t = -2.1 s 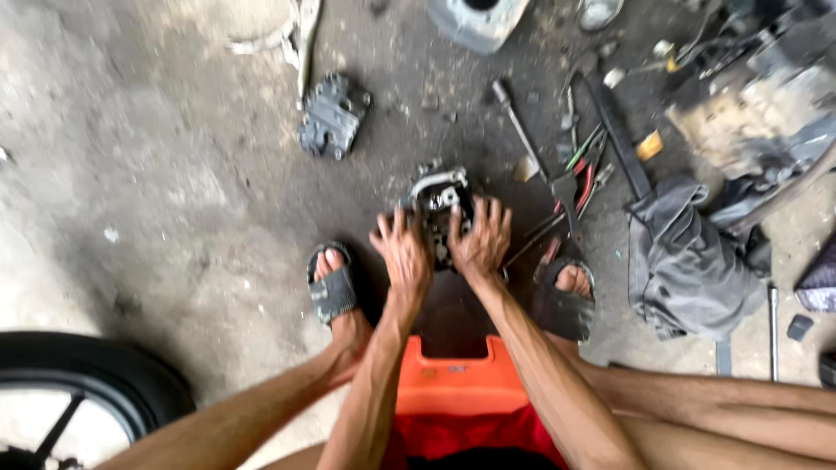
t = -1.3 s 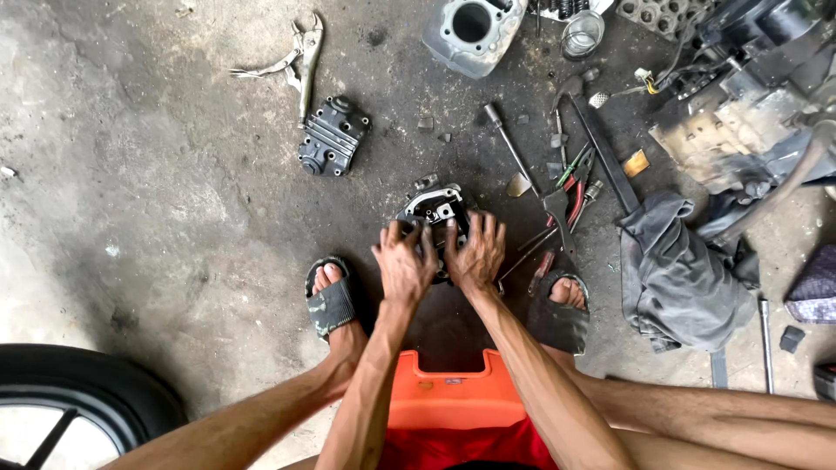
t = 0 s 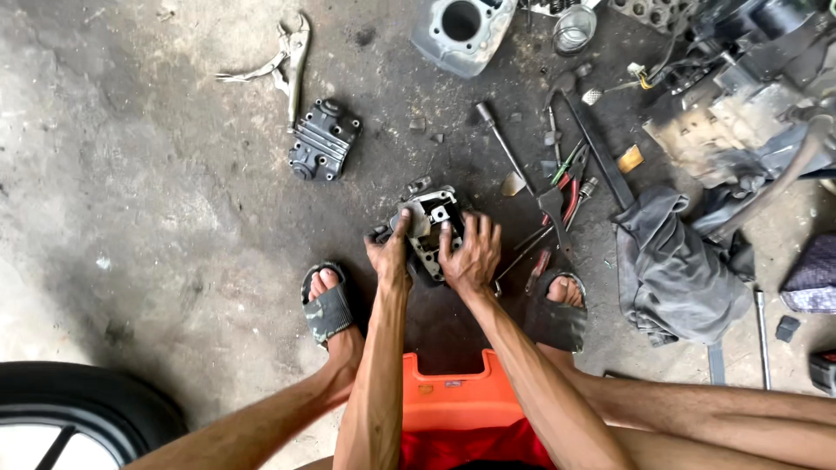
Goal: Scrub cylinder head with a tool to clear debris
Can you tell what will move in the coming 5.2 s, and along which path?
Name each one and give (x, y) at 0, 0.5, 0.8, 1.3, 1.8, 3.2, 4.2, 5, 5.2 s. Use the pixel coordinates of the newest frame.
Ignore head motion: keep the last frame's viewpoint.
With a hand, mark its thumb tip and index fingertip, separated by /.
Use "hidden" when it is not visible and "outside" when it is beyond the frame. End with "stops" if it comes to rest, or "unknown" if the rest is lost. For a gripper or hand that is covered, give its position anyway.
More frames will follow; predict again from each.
dark flat scraper: (554, 213) (554, 213) (554, 213) (554, 213) (554, 213) (554, 213) (554, 213) (559, 214) (575, 215)
gray piece of sandpaper: (411, 219) (410, 214) (404, 219) (406, 210) (408, 205) (420, 267) (400, 264) hidden hidden
left hand: (412, 206)/(389, 223) (414, 196)/(392, 207) (409, 205)/(397, 211) (413, 198)/(393, 199) (424, 193)/(399, 198) (426, 254)/(413, 260) (398, 251)/(394, 258) (487, 267)/(409, 251) (475, 275)/(418, 254)
right hand: (447, 223)/(460, 216) (446, 221)/(460, 214) (447, 223)/(461, 216) (446, 220)/(460, 213) (447, 220)/(461, 213) (454, 224)/(460, 217) (442, 244)/(446, 239) (543, 241)/(560, 237) (559, 214)/(576, 205)

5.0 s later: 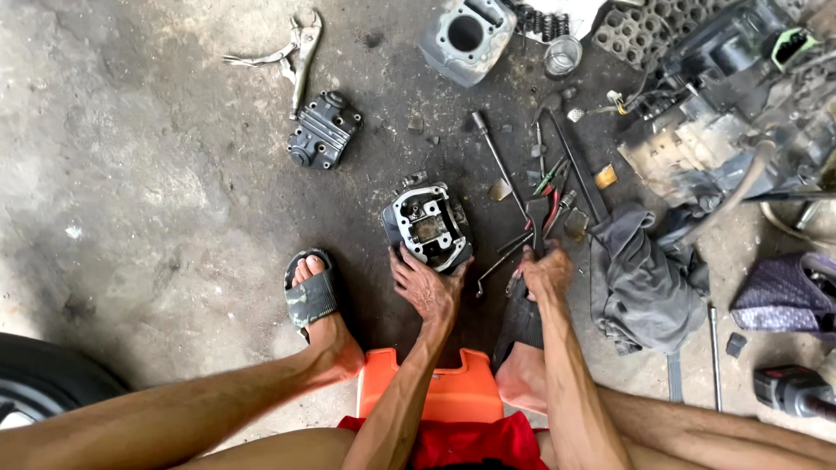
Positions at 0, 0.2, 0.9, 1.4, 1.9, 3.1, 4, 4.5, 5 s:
metal cylinder head: (428, 228) (427, 230) (431, 227) (416, 230) (419, 228) (421, 244) (420, 236) (414, 234) (413, 237)
dark flat scraper: (538, 225) (554, 225) (490, 198) (513, 193) (485, 197) (467, 206) (433, 181) (450, 177) (416, 198)
left hand: (472, 265)/(399, 243) (459, 274)/(406, 249) (448, 276)/(412, 252) (427, 241)/(391, 238) (400, 213)/(402, 219) (397, 225)/(390, 235) (370, 217)/(365, 215) (452, 277)/(359, 242) (452, 276)/(364, 245)
right hand: (523, 247)/(538, 245) (540, 221)/(556, 214) (460, 196)/(474, 192) (492, 175)/(495, 171) (473, 181)/(480, 174) (450, 206)/(451, 207) (414, 194)/(416, 186) (429, 191)/(433, 185) (402, 209)/(397, 206)

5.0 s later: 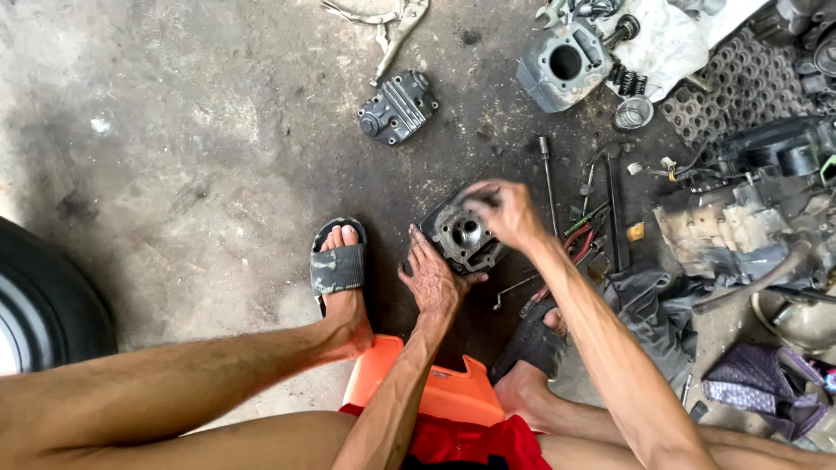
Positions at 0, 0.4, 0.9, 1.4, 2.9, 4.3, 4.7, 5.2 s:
dark flat scraper: (482, 197) (474, 172) (451, 239) (455, 276) (533, 272) (518, 226) (527, 228) (529, 221)
left hand: (490, 282)/(411, 228) (483, 285)/(410, 229) (473, 293)/(413, 230) (450, 284)/(411, 232) (427, 217)/(419, 221) stops
right hand: (465, 204)/(461, 199) (468, 184)/(470, 167) (428, 243)/(436, 235) (443, 279)/(448, 278) (510, 266)/(517, 268) (500, 232)/(501, 222) (509, 236)/(510, 227) (513, 230)/(513, 219)

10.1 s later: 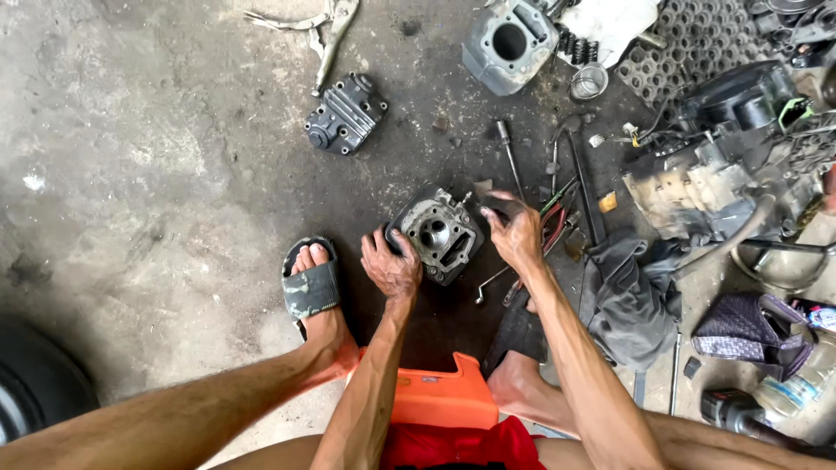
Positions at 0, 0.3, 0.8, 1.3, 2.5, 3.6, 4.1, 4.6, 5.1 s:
dark flat scraper: (499, 205) (488, 210) (496, 202) (498, 213) (492, 225) (493, 227) (493, 231) (494, 223) (496, 221)
right hand: (482, 211)/(483, 200) (465, 216)/(473, 205) (473, 208)/(480, 200) (474, 217)/(483, 217) (473, 232)/(472, 221) (486, 238)/(482, 233) (481, 241)/(477, 232) (477, 232)/(478, 221) (479, 231)/(482, 219)

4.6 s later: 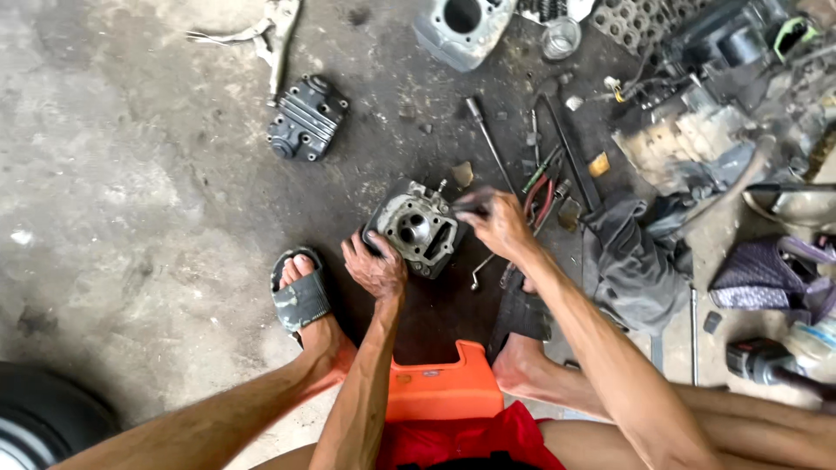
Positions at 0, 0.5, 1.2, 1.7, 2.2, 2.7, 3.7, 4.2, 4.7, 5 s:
dark flat scraper: (473, 206) (473, 205) (471, 212) (461, 205) (458, 203) (461, 208) (471, 196) (463, 202) (492, 203) (491, 206)
right hand: (457, 219)/(456, 207) (457, 218)/(459, 205) (458, 224)/(457, 214) (457, 216)/(454, 207) (451, 211)/(445, 204) (444, 218)/(439, 209) (461, 204)/(462, 193) (448, 211)/(449, 199) (491, 221)/(494, 212) (455, 211)/(472, 217)

